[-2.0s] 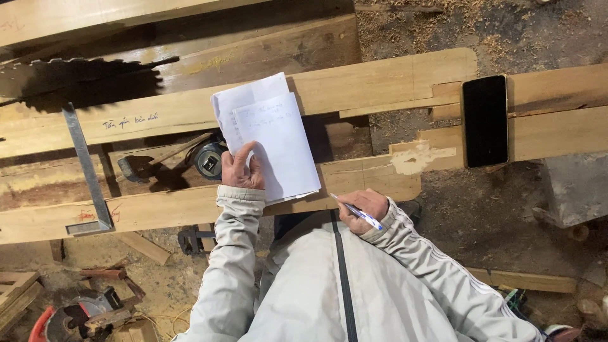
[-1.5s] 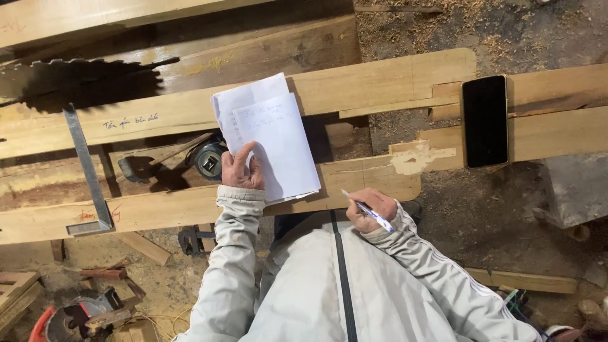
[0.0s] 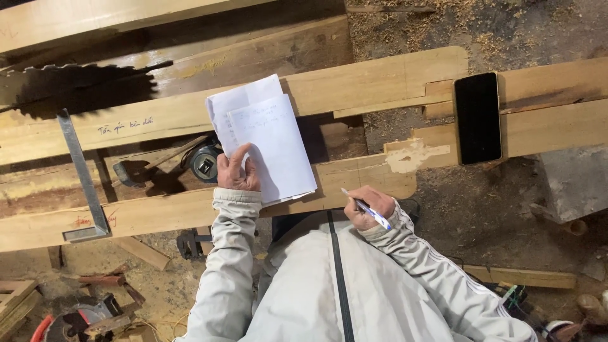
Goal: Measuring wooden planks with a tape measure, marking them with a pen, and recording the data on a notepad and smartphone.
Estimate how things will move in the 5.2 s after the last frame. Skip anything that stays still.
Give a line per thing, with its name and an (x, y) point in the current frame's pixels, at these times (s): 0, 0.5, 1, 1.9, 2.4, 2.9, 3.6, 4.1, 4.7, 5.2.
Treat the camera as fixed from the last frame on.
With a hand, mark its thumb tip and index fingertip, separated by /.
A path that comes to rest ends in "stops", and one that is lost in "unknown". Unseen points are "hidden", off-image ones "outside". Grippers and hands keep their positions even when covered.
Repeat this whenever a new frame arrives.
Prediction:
white and blue ballpoint pen: (368, 210) (366, 210) (403, 206) (495, 138) (503, 131) (499, 149) (392, 190) (367, 192) (367, 178) (343, 191)
black smartphone: (478, 118) (478, 118) (478, 118) (475, 114) (478, 115) (475, 119) (352, 165) (319, 168) (321, 177) (293, 176)
left hand: (248, 160)/(248, 146) (249, 160)/(249, 146) (249, 162)/(249, 147) (252, 159)/(247, 147) (253, 162)/(251, 147) (254, 168)/(244, 149) (331, 184)/(340, 163) (311, 171)/(318, 159) (301, 177)/(309, 165) (283, 178)/(291, 165)
right hand: (349, 197)/(347, 197) (351, 197)/(348, 198) (390, 183)/(386, 181) (451, 138)/(495, 128) (454, 133)/(498, 124) (451, 148)/(491, 145) (355, 187)/(387, 191) (340, 208)/(350, 168) (338, 182)/(352, 150) (318, 203)/(323, 170)

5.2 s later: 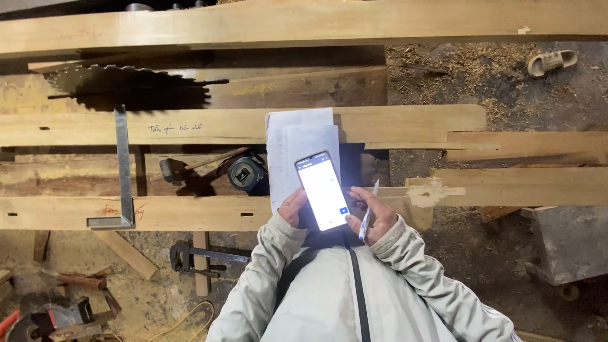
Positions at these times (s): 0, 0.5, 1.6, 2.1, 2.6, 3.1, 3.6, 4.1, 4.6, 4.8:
white and blue ballpoint pen: (369, 210) (353, 192) (391, 207) (355, 200) (357, 196) (355, 200) (350, 195) (366, 197) stops
right hand: (345, 218)/(352, 189) (329, 200)/(342, 171) (370, 211)/(372, 204) (341, 205)/(345, 179) (337, 204)/(343, 178) (336, 214)/(342, 178) (324, 203)/(341, 178) (349, 196)/(346, 181) (343, 196)/(343, 182) (343, 196)/(343, 182)

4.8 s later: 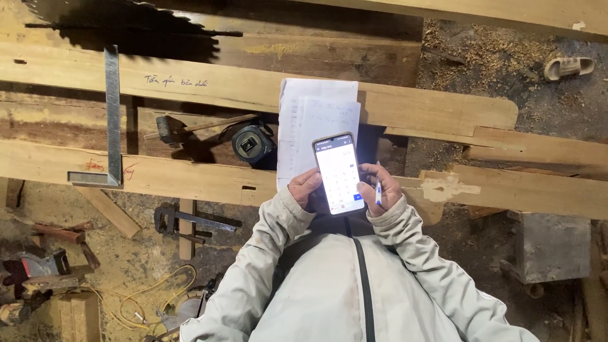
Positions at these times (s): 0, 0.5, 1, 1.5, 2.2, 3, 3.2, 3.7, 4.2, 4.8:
white and blue ballpoint pen: (378, 186) (380, 187) (385, 186) (358, 186) (331, 214) (339, 228) (339, 228) (339, 227) (348, 221) (348, 231)
black smartphone: (339, 174) (339, 174) (334, 176) (291, 149) (310, 140) (318, 145) stops
left hand: (321, 173)/(328, 163) (323, 173)/(330, 163) (316, 175)/(321, 165) (276, 152)/(280, 141) (298, 139)/(302, 129) (305, 140)/(308, 131) (300, 142)/(302, 134) (299, 141)/(299, 133) (299, 140)/(300, 132) (304, 143)/(306, 135)
right hand: (359, 183)/(359, 168) (361, 183)/(361, 168) (366, 181)/(363, 174) (347, 188)/(344, 189) (328, 205)/(327, 207) (333, 215)/(331, 225) (332, 216)/(330, 225) (331, 216)/(331, 224) (338, 207)/(337, 221) (339, 218)/(339, 231)

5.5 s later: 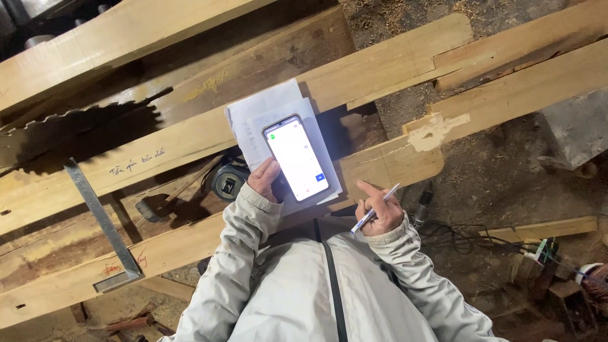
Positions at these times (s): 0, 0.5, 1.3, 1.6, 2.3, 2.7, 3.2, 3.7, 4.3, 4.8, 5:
white and blue ballpoint pen: (375, 208) (376, 212) (304, 201) (302, 194) (329, 200) (324, 197) (325, 206) (320, 204) (325, 208) (342, 202) (334, 206)
right hand: (363, 200)/(368, 214) (362, 202)/(366, 218) (295, 197)/(301, 206) (296, 192)/(300, 197) (314, 195)/(322, 207) (310, 194)/(317, 203) (310, 203)/(319, 215) (306, 202)/(313, 210) (309, 203)/(318, 213) (326, 196)/(335, 209) (319, 200)/(328, 213)

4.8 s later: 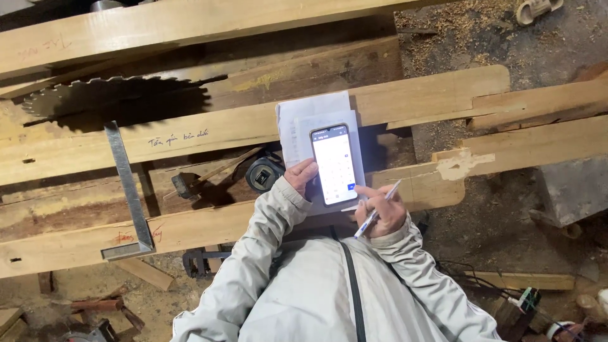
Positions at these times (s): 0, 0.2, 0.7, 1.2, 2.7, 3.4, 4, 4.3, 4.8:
white and blue ballpoint pen: (377, 209) (368, 212) (369, 200) (377, 221) (354, 199) (368, 209) (353, 204) (392, 205) (418, 215)
right hand: (363, 200)/(368, 215) (354, 204)/(361, 217) (355, 193)/(361, 204) (362, 212)/(370, 225) (342, 197)/(348, 204) (353, 203)/(362, 216) (341, 199)/(348, 208) (374, 198)/(379, 208) (405, 203)/(409, 219)

